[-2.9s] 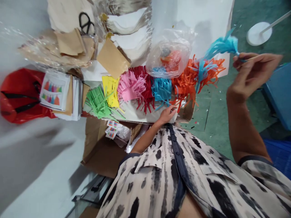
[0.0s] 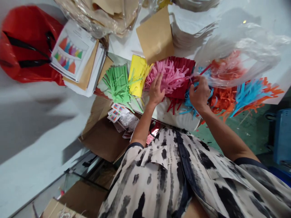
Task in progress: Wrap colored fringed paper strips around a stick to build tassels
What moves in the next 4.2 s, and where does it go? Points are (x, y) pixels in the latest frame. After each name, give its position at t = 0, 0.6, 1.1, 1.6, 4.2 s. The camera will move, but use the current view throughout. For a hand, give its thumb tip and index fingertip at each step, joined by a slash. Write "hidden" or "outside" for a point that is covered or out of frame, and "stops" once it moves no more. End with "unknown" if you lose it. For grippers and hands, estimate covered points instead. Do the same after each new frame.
red fringed paper strip: (182, 79) (183, 77) (178, 80) (178, 84) (197, 91)
left hand: (165, 88)/(165, 74) (154, 89)/(160, 83) (183, 89)/(187, 87) (181, 94)/(181, 94) (162, 98)/(164, 97)
right hand: (190, 88)/(189, 82) (179, 94)/(177, 97) (183, 76)/(183, 77) (182, 86)/(181, 88) (216, 92)/(209, 91)

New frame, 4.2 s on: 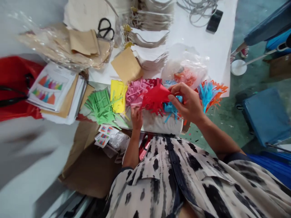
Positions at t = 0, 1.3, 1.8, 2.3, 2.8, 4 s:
red fringed paper strip: (156, 98) (185, 130) (176, 126) (176, 126) (172, 129) (171, 127)
left hand: (141, 109)/(144, 109) (179, 131)/(176, 129) (171, 132)/(172, 129) (171, 136)/(174, 126) (161, 136)/(162, 126) (168, 128)/(166, 128)
right hand: (167, 97)/(166, 97) (195, 127)/(194, 125) (183, 130)/(181, 130) (180, 135)/(175, 127) (181, 135)/(176, 128) (179, 127)/(180, 127)

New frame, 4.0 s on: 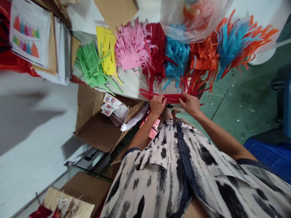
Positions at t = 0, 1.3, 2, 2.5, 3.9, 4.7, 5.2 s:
red fringed paper strip: (170, 98) (170, 98) (175, 98) (175, 98) (173, 96) (173, 96) (176, 95)
left hand: (166, 98)/(164, 99) (161, 97)/(162, 90) (177, 110)/(181, 101) (169, 109)/(174, 102) (165, 98)/(164, 98) (166, 98)/(168, 93) (173, 106)/(175, 98)
right hand: (179, 98)/(182, 99) (180, 98)/(181, 99) (200, 99)/(199, 92) (182, 105)/(179, 101) (182, 96)/(183, 97) (181, 95)/(182, 95) (181, 102)/(177, 96)

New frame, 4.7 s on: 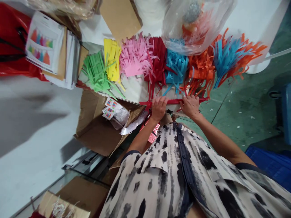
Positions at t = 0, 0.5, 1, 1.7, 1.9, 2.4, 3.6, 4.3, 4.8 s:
left hand: (166, 104)/(169, 99) (173, 111)/(175, 103) (170, 109)/(174, 103) (173, 105)/(174, 102) (171, 103)/(172, 102) (171, 102)/(171, 101) (169, 102)/(172, 100) (174, 102)/(173, 100) (171, 101)/(170, 99)
right hand: (180, 100)/(182, 101) (181, 107)/(177, 102) (179, 108)/(174, 103) (178, 105)/(175, 103) (178, 104)/(176, 103) (178, 102)/(179, 101) (180, 105)/(176, 101) (179, 101)/(178, 101) (179, 99)/(180, 100)

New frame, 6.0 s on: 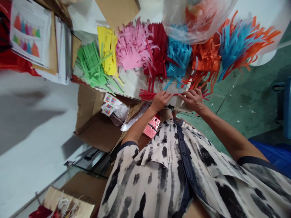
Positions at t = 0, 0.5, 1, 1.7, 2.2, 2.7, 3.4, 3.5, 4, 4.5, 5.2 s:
red fringed paper strip: (176, 94) (172, 94) (169, 85) (160, 88) (163, 79) (162, 79) (166, 80) (165, 79) (162, 69) (162, 63) (160, 65)
left hand: (169, 98)/(173, 95) (171, 96)/(171, 95) (169, 89)/(170, 91) (171, 60)/(170, 72) (170, 54)/(167, 62) (171, 55)/(168, 63) (176, 70)/(173, 73) (175, 69)/(171, 69) (169, 42)/(166, 49) (172, 42)/(172, 49) (168, 50)/(170, 53)
right hand: (183, 98)/(178, 97) (175, 94)/(174, 97) (177, 87)/(176, 90) (177, 61)/(170, 61) (169, 49)/(170, 58) (165, 48)/(167, 58) unknown

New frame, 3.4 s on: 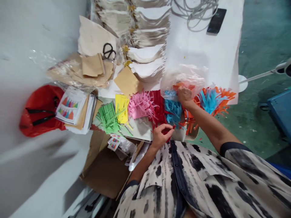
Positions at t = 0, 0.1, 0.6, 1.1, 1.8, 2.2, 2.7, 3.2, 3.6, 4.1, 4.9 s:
red fringed paper strip: (168, 133) (167, 132) (164, 127) (165, 126) (164, 128) (165, 129) (166, 133) (167, 133) (168, 134) (168, 129) (220, 108)
left hand: (174, 129)/(173, 129) (174, 129)/(171, 126) (167, 120)/(166, 118) (170, 126)/(170, 125) (168, 128)/(169, 127) (169, 130)/(169, 130) (169, 132)/(170, 132) (170, 132)/(171, 132) (174, 132)/(171, 126) (174, 132)/(170, 123) (185, 132)/(186, 132)

